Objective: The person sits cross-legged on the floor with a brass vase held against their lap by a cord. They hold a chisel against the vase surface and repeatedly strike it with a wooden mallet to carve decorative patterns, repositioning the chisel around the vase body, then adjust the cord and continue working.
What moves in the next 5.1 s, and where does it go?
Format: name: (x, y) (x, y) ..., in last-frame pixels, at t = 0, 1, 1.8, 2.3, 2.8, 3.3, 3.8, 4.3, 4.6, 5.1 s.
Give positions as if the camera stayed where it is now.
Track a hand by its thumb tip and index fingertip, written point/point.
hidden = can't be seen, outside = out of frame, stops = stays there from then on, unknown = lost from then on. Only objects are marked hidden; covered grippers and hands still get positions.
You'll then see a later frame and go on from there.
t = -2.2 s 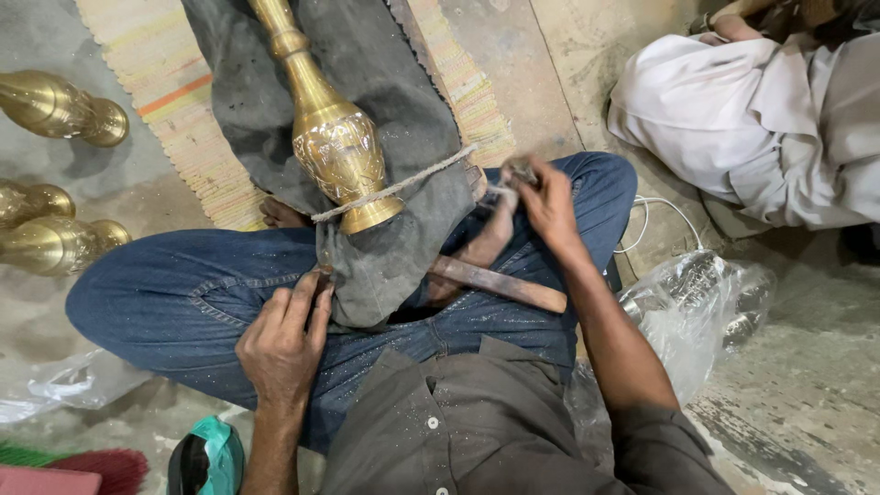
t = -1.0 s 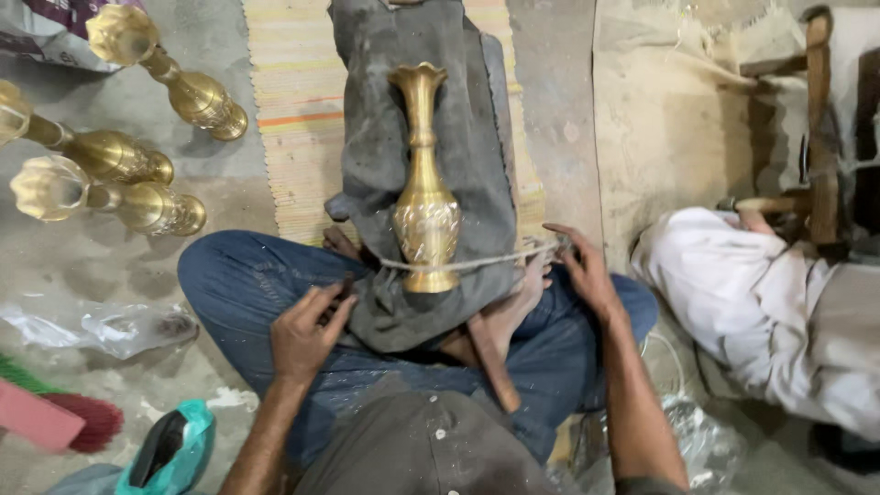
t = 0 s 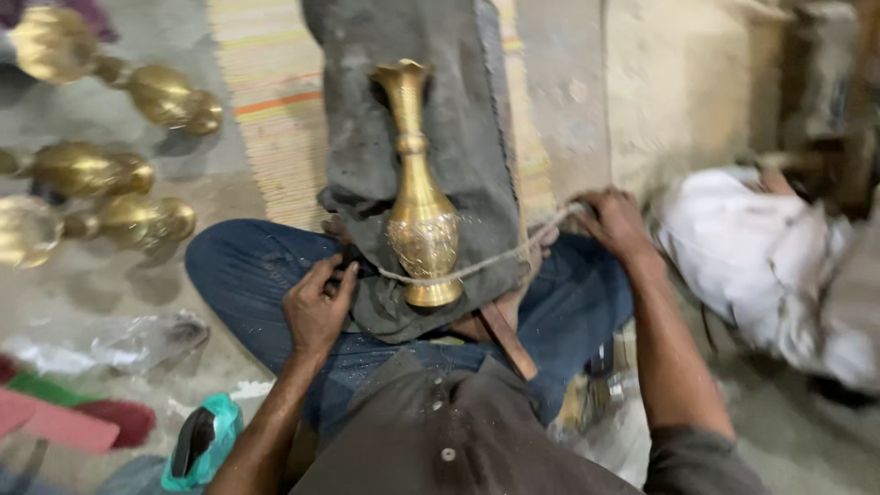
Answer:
wooden stick mallet: (507, 341) (507, 341) (507, 341) (507, 341) (581, 305) (660, 267) (522, 189) (540, 201) (544, 196) (557, 199)
small metal chisel: (341, 264) (353, 264) (370, 273) (378, 276) (417, 210) (430, 224) stops
left hand: (362, 255)/(345, 241) (367, 258)/(352, 247) (377, 275)/(366, 271) (385, 288)/(380, 272) (434, 234)/(424, 207) (438, 245)/(430, 210) (439, 239)/(438, 208) (444, 242)/(437, 220) (443, 238)/(437, 209) (443, 234)/(435, 206)
right hand: (559, 209)/(555, 190) (551, 196)/(560, 193) (587, 243)/(597, 246) (569, 274)/(573, 231) (473, 307)/(491, 288) (647, 305)/(659, 278) (518, 221)/(522, 185) (537, 199)/(541, 179) (543, 192)/(559, 173) (549, 202)/(562, 178)

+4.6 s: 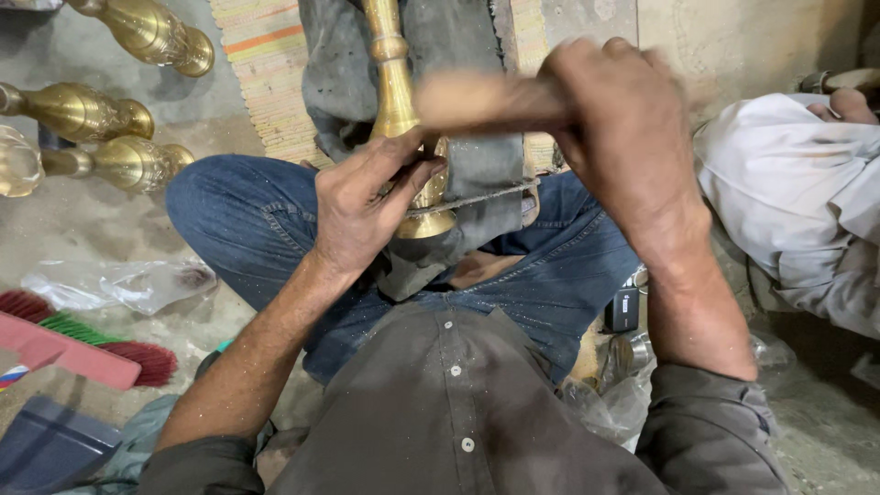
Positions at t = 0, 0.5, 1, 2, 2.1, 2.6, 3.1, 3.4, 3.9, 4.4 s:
wooden stick mallet: (539, 104) (554, 106) (558, 102) (553, 105) (562, 77) (550, 110) (547, 108) (550, 103) (546, 100) (548, 96)

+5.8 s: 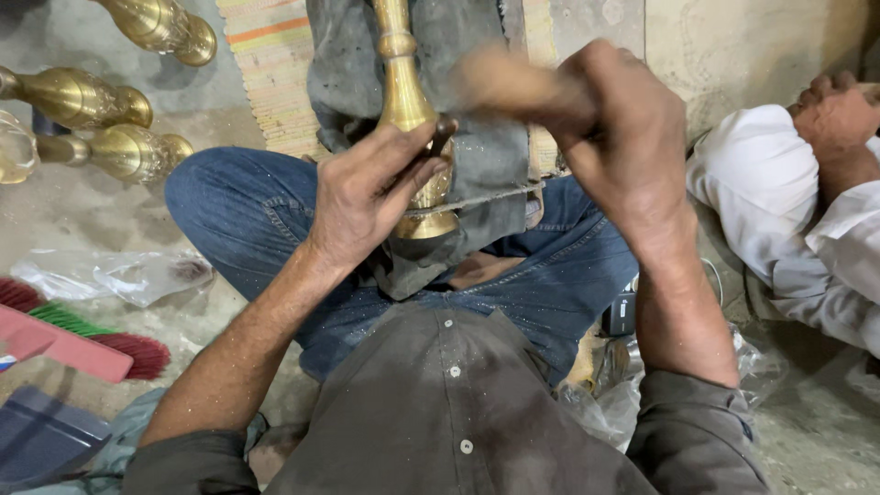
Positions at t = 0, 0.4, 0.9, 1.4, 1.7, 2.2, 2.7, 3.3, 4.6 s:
wooden stick mallet: (557, 99) (556, 113) (565, 109) (558, 108) (557, 107) (553, 111) (539, 101) (554, 64) (549, 66)
small metal chisel: (440, 139) (438, 145) (437, 147) (439, 144) (441, 145) (405, 126) (423, 129) (426, 125) (431, 120)
left hand: (443, 171)/(434, 124) (445, 169)/(436, 122) (441, 171)/(434, 124) (446, 170)/(438, 129) (442, 181)/(435, 133) (418, 150)/(408, 114) (434, 156)/(424, 118) (437, 153)/(428, 114) (437, 153)/(431, 106)
right hand: (557, 119)/(580, 88) (554, 118)/(568, 98) (566, 116)/(570, 92) (550, 116)/(571, 92) (551, 126)/(562, 107) (553, 129)/(570, 110) (548, 116)/(552, 87) (552, 101)/(562, 66) (560, 108)/(578, 63)

